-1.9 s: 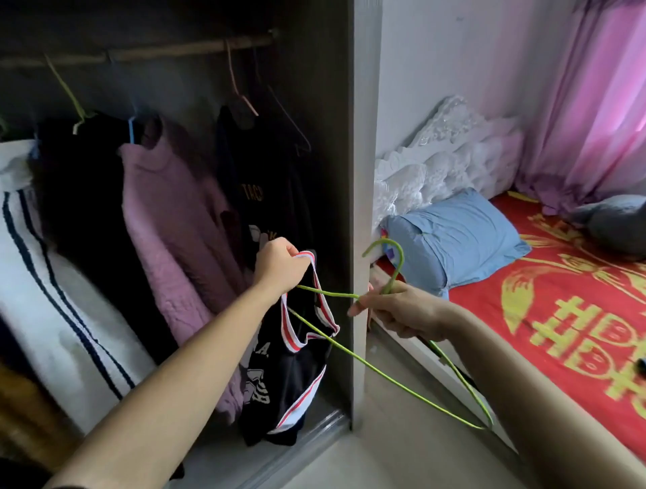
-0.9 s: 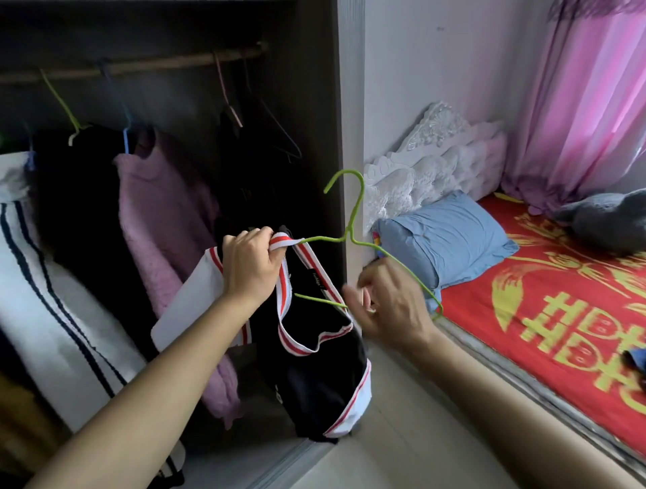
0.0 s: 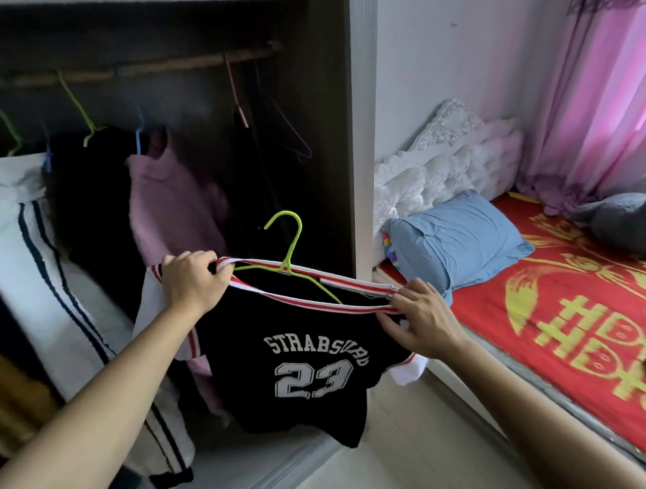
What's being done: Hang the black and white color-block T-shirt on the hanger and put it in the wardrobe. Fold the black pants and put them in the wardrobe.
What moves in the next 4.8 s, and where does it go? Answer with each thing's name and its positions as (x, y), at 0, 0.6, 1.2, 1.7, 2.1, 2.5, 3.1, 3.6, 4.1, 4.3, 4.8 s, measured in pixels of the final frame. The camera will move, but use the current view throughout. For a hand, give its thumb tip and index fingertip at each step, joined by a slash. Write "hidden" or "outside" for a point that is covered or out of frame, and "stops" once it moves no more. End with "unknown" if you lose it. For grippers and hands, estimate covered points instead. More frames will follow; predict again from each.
black and white number 23 T-shirt: (295, 358) (346, 358) (362, 331) (338, 306) (315, 295) (258, 233) (226, 258) (226, 258) hidden hidden hidden
green wire hanger: (286, 272) (329, 243) (324, 218) (281, 177) (228, 157) (169, 84) (160, 121) hidden hidden hidden hidden
left hand: (224, 261)/(212, 278) (263, 245)/(266, 252) (295, 234)/(296, 232) (252, 208)/(248, 189) (207, 190)/(202, 163) (150, 188)/(140, 149) (148, 191)/(139, 152) (340, 199)/(340, 163) outside outside outside
right hand: (380, 308)/(397, 314) (353, 244)/(351, 248) (347, 211)/(346, 216) (339, 190)/(339, 216) (278, 170)/(271, 188) (199, 99)/(190, 112) (214, 130)/(219, 131) (434, 230)/(453, 204) outside outside outside

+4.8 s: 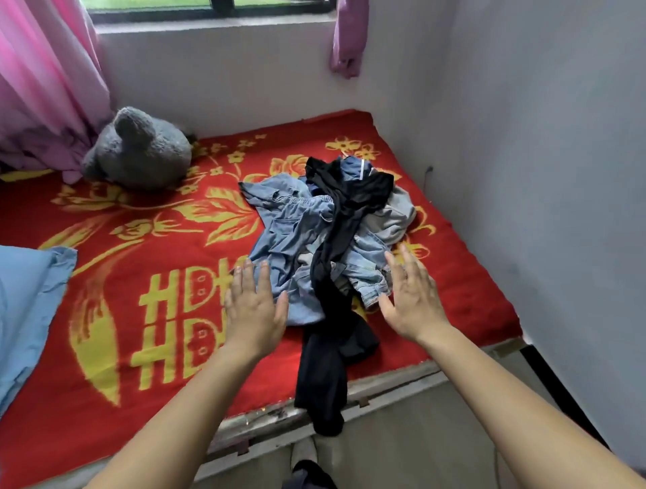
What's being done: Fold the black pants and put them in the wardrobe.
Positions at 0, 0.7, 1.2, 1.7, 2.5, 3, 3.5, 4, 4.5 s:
black drawstring pants: (346, 212) (346, 212) (340, 243) (336, 240) (354, 289) (344, 298) (338, 296) (332, 301) (323, 299)
left hand: (284, 292)/(262, 261) (333, 262)/(314, 250) (318, 287)/(321, 286) (299, 297)/(303, 304) (320, 254)/(303, 264) (320, 283)/(318, 274) (338, 278)/(329, 260) (356, 313)/(351, 312) (379, 277)/(367, 284)
right hand: (381, 292)/(391, 250) (372, 285)/(370, 268) (359, 220)/(354, 230) (355, 298)/(344, 299) (380, 318)/(376, 317) (378, 268)/(383, 255) (410, 306)/(393, 297) (396, 293)/(402, 296) (397, 324)/(378, 314)

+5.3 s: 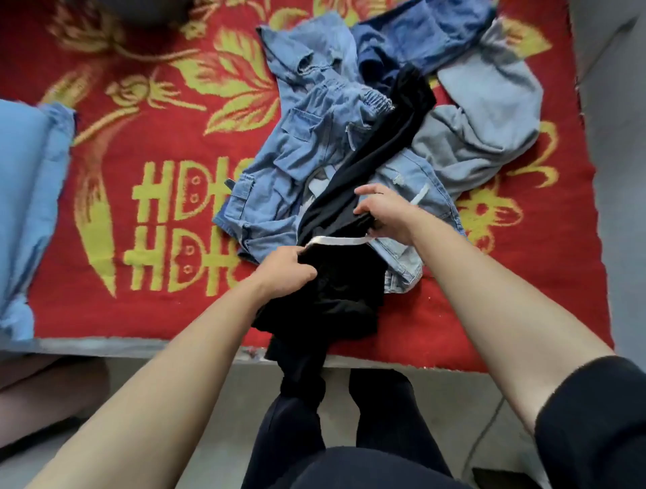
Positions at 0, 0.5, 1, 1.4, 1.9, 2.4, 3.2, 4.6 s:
black drawstring pants: (343, 227) (74, 195) hidden hidden outside outside outside (203, 263)
left hand: (308, 274)/(307, 275) outside unknown
right hand: (357, 212)/(350, 197) (67, 87)/(21, 8) unknown

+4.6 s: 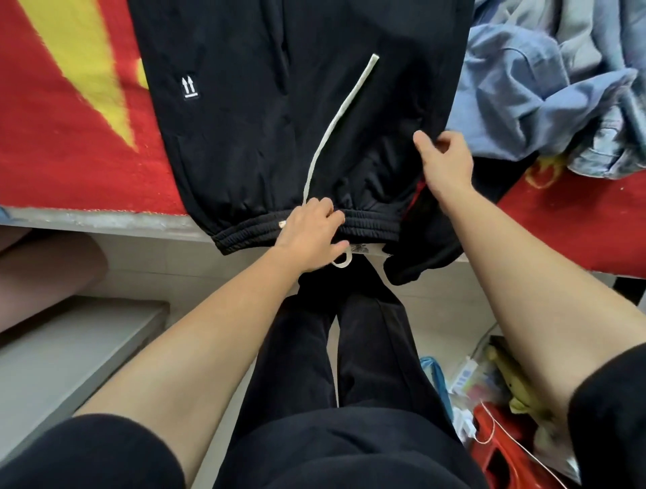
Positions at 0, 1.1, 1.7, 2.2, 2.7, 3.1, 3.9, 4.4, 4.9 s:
black drawstring pants: (308, 101) (306, 106) (311, 67) (304, 60) (310, 55) (303, 70) (298, 95) (290, 66) (215, 91)
left hand: (347, 240)/(337, 218) (320, 246)/(325, 240) (289, 67)/(286, 92) (322, 113)/(331, 122) (303, 114)/(295, 97) (299, 212)/(280, 185) (378, 240)/(363, 201) (341, 191)/(334, 187) (223, 247)/(207, 236)
right hand: (416, 132)/(428, 142) (416, 144)/(420, 159) (413, 151)/(416, 155) (395, 170)/(414, 169) (420, 140)/(440, 124) (333, 166)/(342, 174) (433, 94)/(444, 98) (427, 68)/(432, 65) (159, 119)/(173, 98)

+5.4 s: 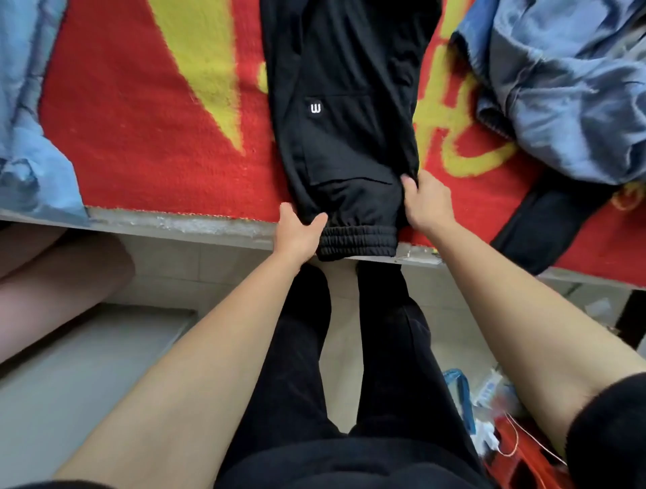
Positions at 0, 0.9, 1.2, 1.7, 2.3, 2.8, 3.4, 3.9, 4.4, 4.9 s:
black drawstring pants: (348, 106) (374, 43) outside outside outside outside (347, 3) outside outside outside
left hand: (324, 213)/(300, 211) (324, 125)/(294, 112) outside outside outside outside outside outside outside outside
right hand: (405, 175)/(411, 188) (445, 76)/(445, 65) outside outside outside outside outside outside outside outside

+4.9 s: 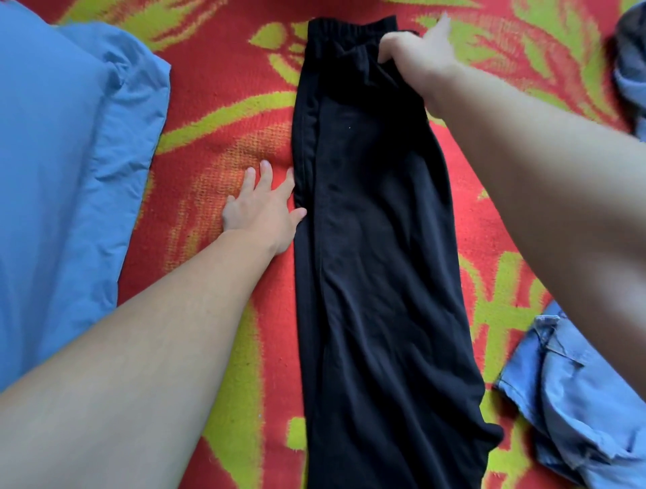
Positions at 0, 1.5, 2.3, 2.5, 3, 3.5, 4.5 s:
black drawstring pants: (378, 272) (409, 407) (385, 380) (392, 384) outside outside (403, 480)
left hand: (302, 204)/(290, 162) (385, 248)/(386, 251) (347, 206)/(320, 201) (347, 212)/(328, 207) (365, 432)/(350, 376) outside (378, 400)/(363, 364)
right hand: (385, 58)/(429, 29) (476, 236)/(485, 261) (453, 206)/(444, 205) (473, 215)/(454, 206) (581, 403)/(557, 354) outside (464, 380)/(480, 353)

